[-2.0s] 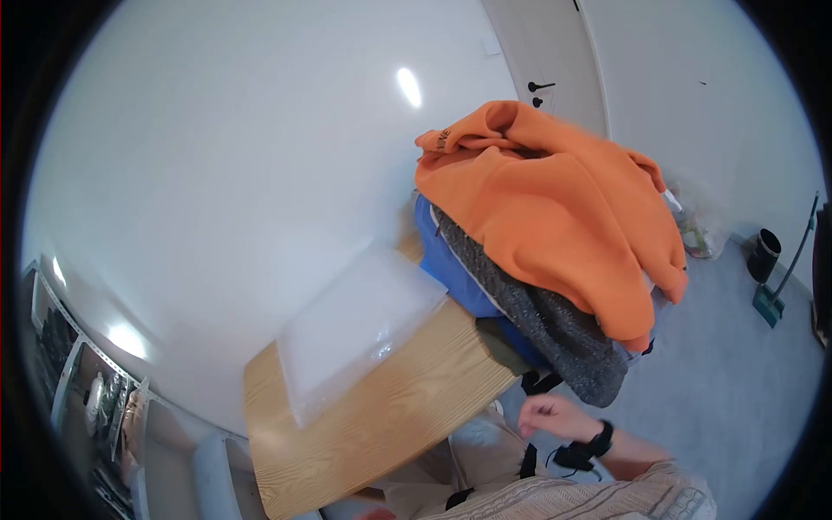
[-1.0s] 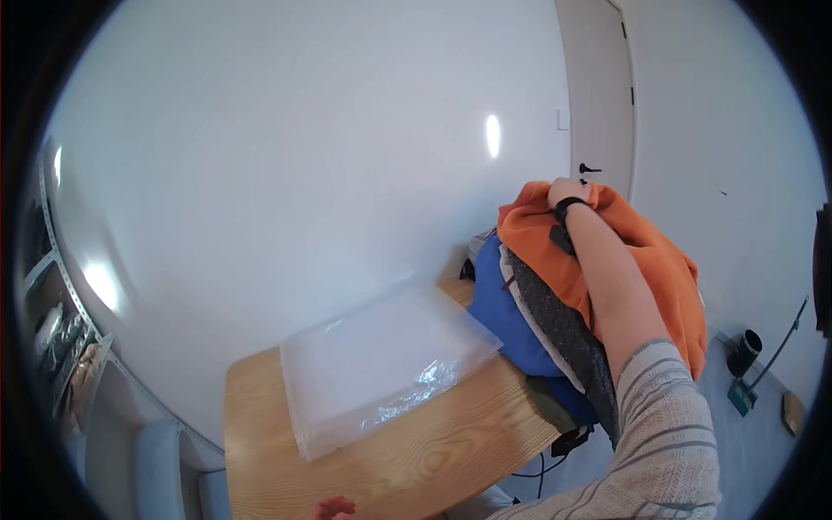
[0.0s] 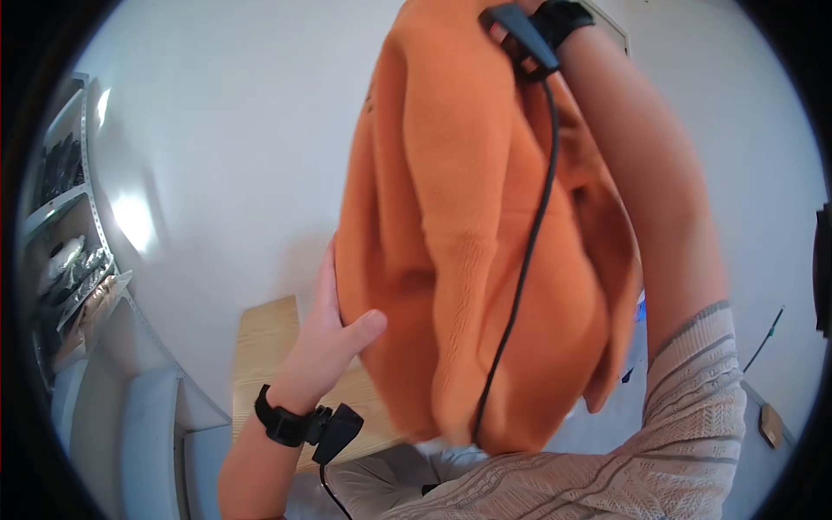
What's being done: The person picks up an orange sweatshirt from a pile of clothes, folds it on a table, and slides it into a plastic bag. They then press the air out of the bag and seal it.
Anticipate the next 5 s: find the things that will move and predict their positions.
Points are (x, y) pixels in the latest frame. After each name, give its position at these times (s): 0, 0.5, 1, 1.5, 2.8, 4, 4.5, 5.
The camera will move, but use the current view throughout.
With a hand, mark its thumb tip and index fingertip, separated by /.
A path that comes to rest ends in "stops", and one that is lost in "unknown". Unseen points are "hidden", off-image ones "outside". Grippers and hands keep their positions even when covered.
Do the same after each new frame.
orange sweatshirt: (478, 240) (362, 238) (382, 285) (400, 370) (439, 358) (388, 345) (391, 362) (369, 308)
left hand: (381, 301)/(355, 244) (234, 259)/(228, 232) (245, 300)/(240, 281) (414, 327)/(405, 317) (391, 474)/(392, 465) (416, 368)/(405, 341) (318, 318)/(319, 305) (149, 214)/(151, 194)
right hand: outside (493, 28)/(479, 24) (443, 111)/(426, 112) (392, 238)/(384, 243) (455, 351)/(456, 348) (418, 340)/(407, 324) (467, 304)/(455, 290) (544, 194)/(531, 194)

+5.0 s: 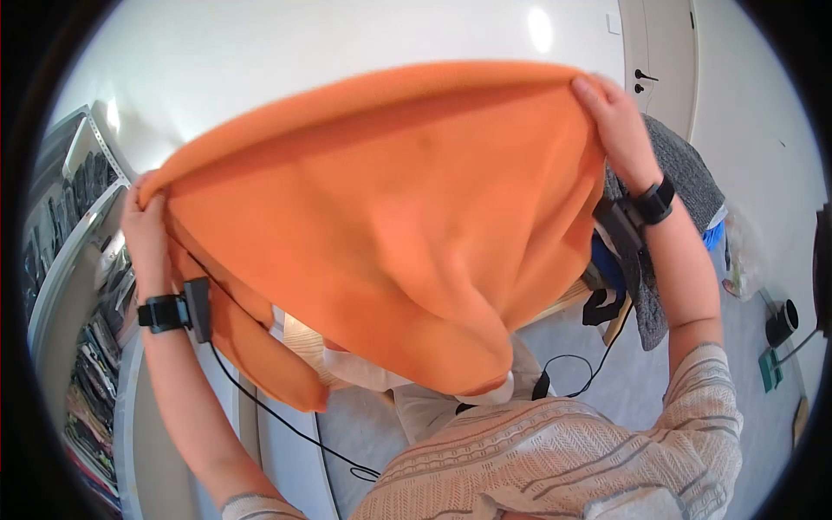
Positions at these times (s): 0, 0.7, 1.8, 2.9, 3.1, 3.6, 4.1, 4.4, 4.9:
orange sweatshirt: (390, 221) (377, 175) (429, 295) (369, 218) (361, 220) (418, 235) (468, 268) (457, 282) (462, 278)
left hand: (157, 190)/(155, 173) (171, 107)/(169, 102) (345, 383)/(343, 357) (133, 221)/(129, 222) (108, 171)/(109, 167) (288, 67)/(296, 67) (432, 148)/(428, 133) (375, 198)/(377, 181) (335, 344)/(331, 329)
right hand: (574, 78)/(561, 79) outside (508, 325)/(491, 304) outside outside (519, 174)/(509, 174) (559, 246)/(569, 224) (565, 264)/(578, 239) (585, 200)/(586, 173)

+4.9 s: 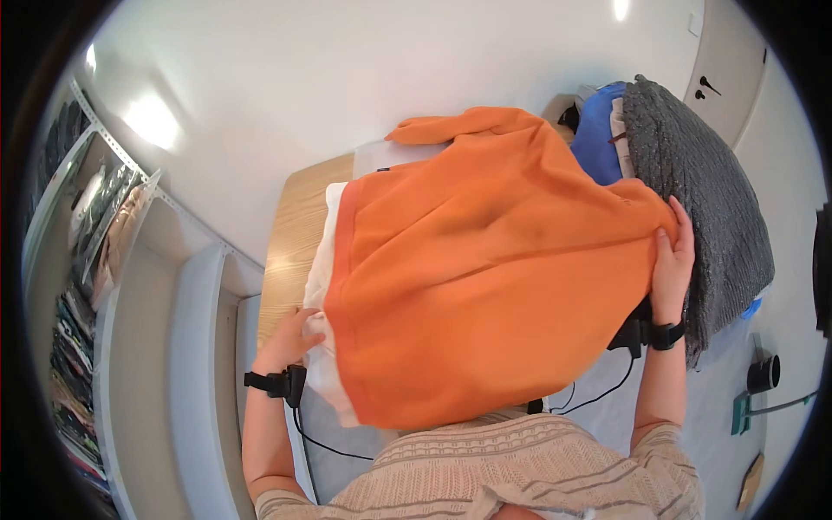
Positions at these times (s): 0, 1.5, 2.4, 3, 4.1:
orange sweatshirt: (481, 273) (463, 243) (480, 278) (483, 301) (458, 252)
left hand: (319, 334)/(315, 313) (319, 167)/(313, 170) (339, 405)/(341, 400) (346, 401)/(338, 374) (284, 304)/(290, 292)
right hand: (658, 232)/(668, 200) (533, 93)/(543, 88) (637, 314)/(642, 309) (640, 300)/(634, 285) (541, 291)/(543, 268)

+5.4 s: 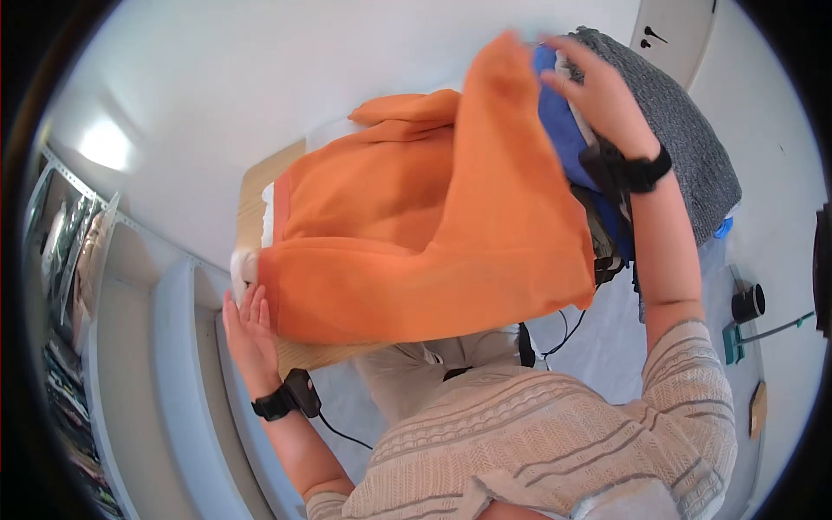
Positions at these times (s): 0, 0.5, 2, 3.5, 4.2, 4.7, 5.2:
orange sweatshirt: (422, 227) (431, 232) (438, 230) (439, 226) (423, 223) (417, 226) (453, 232)
left hand: (231, 307)/(236, 287) (301, 273)/(294, 243) (284, 278)/(278, 267) (318, 173)/(324, 143) (261, 220)/(266, 198) (279, 339)/(287, 327) (274, 327)/(278, 295)
right hand: (553, 78)/(547, 50) (556, 242)/(558, 227) (573, 220)/(573, 203) (559, 223)/(564, 213) (569, 241)/(578, 230) (567, 244)/(561, 229) (597, 259)/(594, 222)

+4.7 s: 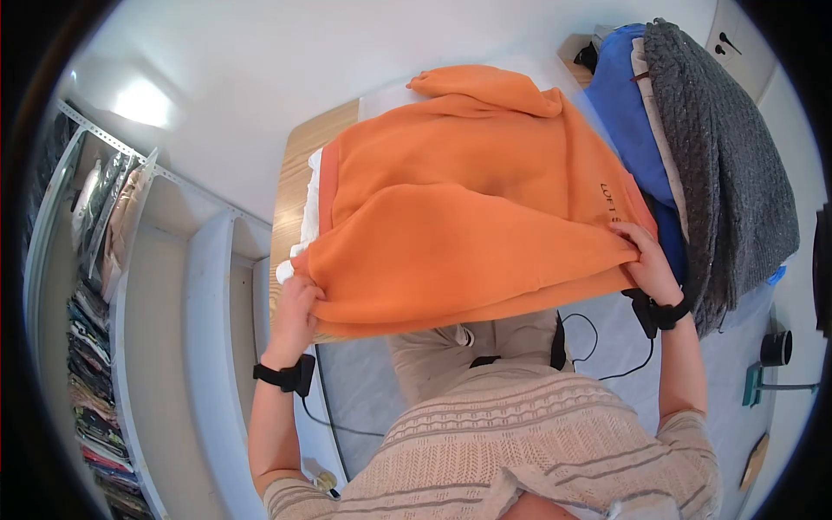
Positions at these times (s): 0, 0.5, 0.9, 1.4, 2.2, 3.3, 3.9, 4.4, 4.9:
orange sweatshirt: (468, 208) (505, 220) (489, 214) (476, 204) (470, 199) (496, 227) (484, 220) (492, 223) (495, 235)
left hand: (309, 309)/(318, 299) (303, 299)/(310, 268) (337, 304)/(337, 259) (278, 133)/(282, 121) (305, 191)/(314, 177) (422, 145)/(425, 132) (304, 202)/(277, 207) (292, 171)/(285, 193) (332, 250)/(313, 246)
right hand: (622, 255)/(619, 239) (649, 279)/(655, 239) (635, 280)/(632, 251) (523, 92)/(539, 82) (541, 58)/(538, 68) (589, 124)/(582, 131) (587, 137)/(588, 129) (622, 162)/(620, 160) (600, 151)/(592, 145)

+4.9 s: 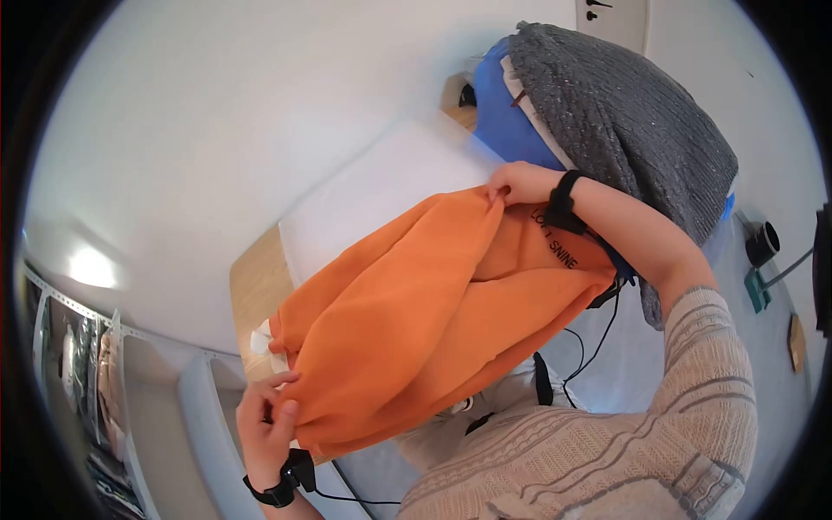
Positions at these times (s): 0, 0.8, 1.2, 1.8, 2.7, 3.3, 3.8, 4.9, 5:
orange sweatshirt: (435, 318) (404, 319) (429, 307) (422, 307) (432, 310) (429, 315) stops
left hand: (289, 399)/(274, 400) (227, 370)/(219, 348) (274, 318)/(262, 310) (291, 325)/(282, 295) (325, 351)/(322, 311) (322, 343)/(324, 327) (381, 341)/(379, 307) (404, 350)/(398, 325) (403, 339)/(388, 298)
right hand: (504, 194)/(495, 191) (501, 174)/(497, 177) (490, 179)/(485, 180) (428, 245)/(430, 236) (464, 174)/(465, 171) (501, 208)/(512, 191) (426, 278)/(405, 276) (443, 304)/(416, 308) (435, 280)/(415, 274)

